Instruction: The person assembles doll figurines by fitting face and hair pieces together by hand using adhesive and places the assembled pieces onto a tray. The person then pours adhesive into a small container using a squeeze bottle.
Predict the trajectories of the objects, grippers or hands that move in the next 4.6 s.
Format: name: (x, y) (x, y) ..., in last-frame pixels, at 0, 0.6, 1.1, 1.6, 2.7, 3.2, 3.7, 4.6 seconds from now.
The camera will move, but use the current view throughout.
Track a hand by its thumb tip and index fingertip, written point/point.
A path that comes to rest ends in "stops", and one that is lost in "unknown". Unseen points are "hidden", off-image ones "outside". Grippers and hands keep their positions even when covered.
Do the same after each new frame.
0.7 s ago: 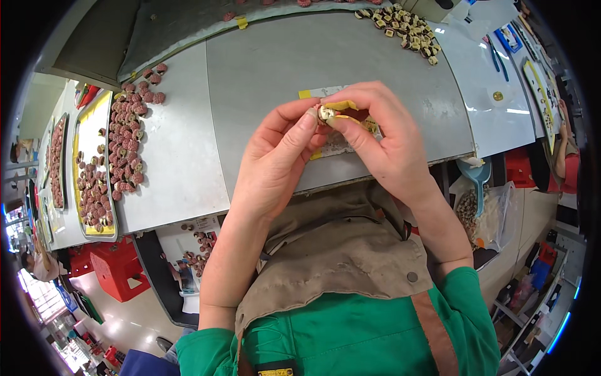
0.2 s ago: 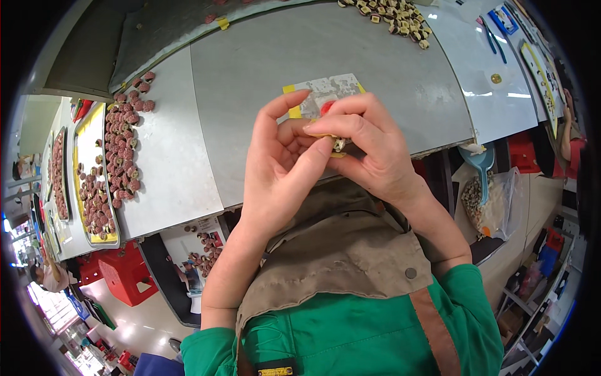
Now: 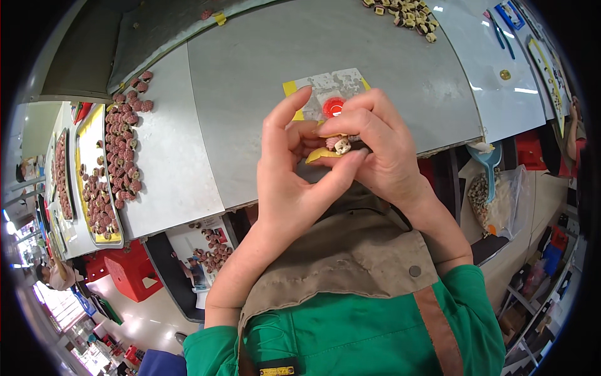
pink doll hair piece: hidden hidden hidden hidden (281, 111) (270, 116) (276, 115) (303, 122)
cream doll face piece: hidden hidden hidden hidden (378, 65) (315, 123) stops
left hand: (346, 155)/(306, 90) (193, 193)/(179, 160) (84, 168)/(77, 164) outside (256, 114)/(279, 83) (253, 122)/(271, 91) (260, 123)/(276, 88) (282, 124)/(299, 107)
right hand: (321, 155)/(324, 130) (296, 206)/(295, 167) (423, 101)/(426, 73) outside (388, 74)/(381, 60) (333, 128)/(318, 114) (340, 124)/(324, 114) (327, 127)/(316, 107)

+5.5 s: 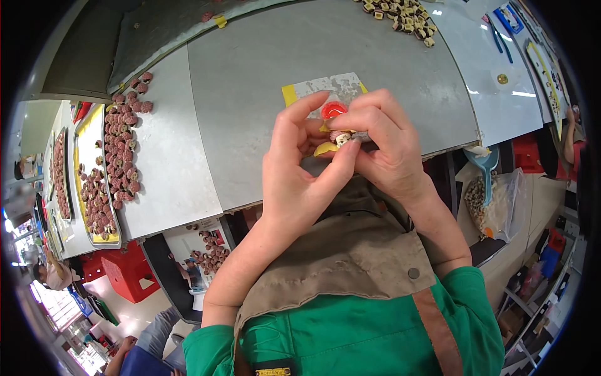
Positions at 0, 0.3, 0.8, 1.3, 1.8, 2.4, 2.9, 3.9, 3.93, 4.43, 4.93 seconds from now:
white squeeze bottle: hidden hidden hidden hidden hidden hidden (516, 85) (431, 124) (425, 128) (434, 111) (485, 128)
left hand: (348, 146)/(322, 96) (344, 145)/(325, 103) (314, 127)/(313, 95) (159, 268)/(148, 239) (73, 221)/(71, 213) unknown
right hand: (334, 142)/(336, 123) (333, 142)/(335, 123) (323, 156)/(329, 120) (306, 287)/(309, 233) (350, 262)/(349, 231) (551, 123)/(545, 111) (506, 74)/(518, 77) (410, 147)/(419, 115) (406, 149)/(414, 117) (426, 136)/(434, 103) (473, 156)/(479, 124)

